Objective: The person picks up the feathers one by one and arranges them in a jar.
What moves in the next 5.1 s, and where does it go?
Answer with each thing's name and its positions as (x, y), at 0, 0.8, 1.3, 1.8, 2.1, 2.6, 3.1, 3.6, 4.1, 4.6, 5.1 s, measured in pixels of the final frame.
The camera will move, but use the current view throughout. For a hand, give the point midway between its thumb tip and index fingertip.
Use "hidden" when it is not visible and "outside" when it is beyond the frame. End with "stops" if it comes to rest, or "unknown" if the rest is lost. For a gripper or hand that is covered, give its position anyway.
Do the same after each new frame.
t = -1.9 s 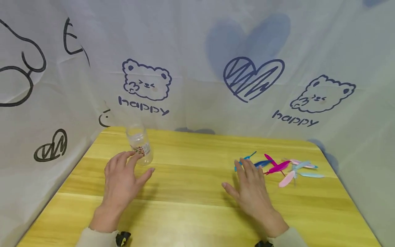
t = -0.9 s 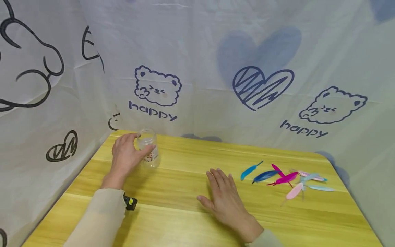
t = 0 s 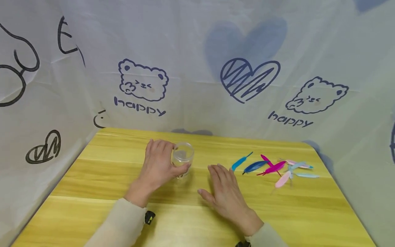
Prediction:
clear plastic jar: (183, 161) (197, 170) stops
turquoise feather: (241, 161) (241, 161) (241, 161) (241, 161) (241, 161) (241, 161) (241, 161) (240, 162) (236, 154) (236, 149) (237, 141)
left hand: (181, 156) (196, 164) stops
right hand: (203, 175) (204, 175) (202, 175) (203, 176) (221, 168) (249, 149) (243, 152) (240, 155) (240, 156) (239, 154) (237, 148)

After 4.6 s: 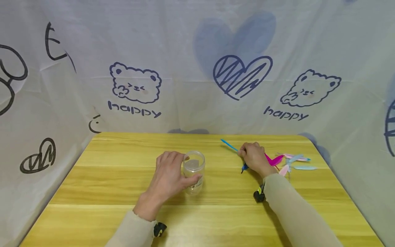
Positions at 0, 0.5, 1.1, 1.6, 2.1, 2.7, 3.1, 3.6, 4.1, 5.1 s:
turquoise feather: (232, 147) (233, 139) (230, 138) (229, 136) (215, 132) (204, 141) (202, 146) (201, 147) (200, 147) (191, 165)
right hand: (236, 151) (234, 145) (226, 145) (220, 145) (208, 143) (203, 148) (203, 151) (201, 153) (200, 154) (207, 150)

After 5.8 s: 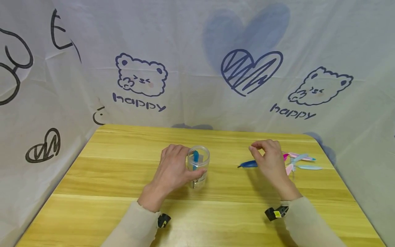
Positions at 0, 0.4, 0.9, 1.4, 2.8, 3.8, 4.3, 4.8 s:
dark blue feather: (251, 164) (251, 164) (251, 164) (254, 164) (251, 163) (249, 156) (236, 143) (216, 140)
right hand: (247, 146) (254, 151) (257, 156) (255, 158) (243, 161) (244, 154) (235, 142) (218, 138)

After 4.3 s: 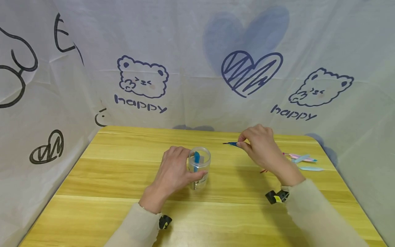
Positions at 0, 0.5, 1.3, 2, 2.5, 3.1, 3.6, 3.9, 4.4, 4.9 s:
dark blue feather: (236, 144) (217, 141) (204, 152) (200, 159) (194, 167) stops
right hand: (235, 143) (218, 139) (207, 145) (202, 149) (206, 144) (236, 144) (270, 152) (279, 158) (279, 172) (277, 175)

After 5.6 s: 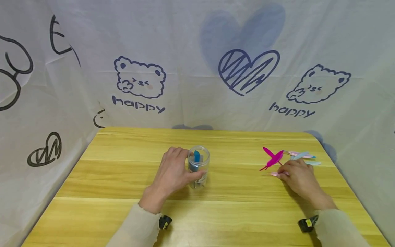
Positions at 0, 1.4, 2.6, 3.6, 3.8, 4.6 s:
pale pink feather: (281, 174) (274, 174) (270, 163) (233, 144) (221, 141) (203, 140)
right hand: (272, 172) (269, 171) (265, 164) (242, 144) (235, 140) (219, 133)

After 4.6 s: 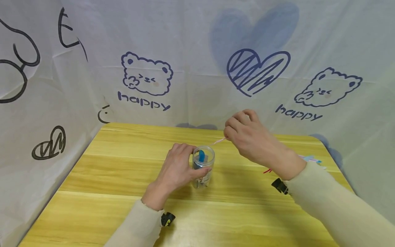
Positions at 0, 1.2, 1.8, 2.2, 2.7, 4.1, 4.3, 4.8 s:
pale pink feather: (222, 139) (209, 153) hidden hidden hidden hidden hidden hidden
right hand: (226, 133) (215, 143) (224, 136) (250, 139) (277, 149) (273, 161) stops

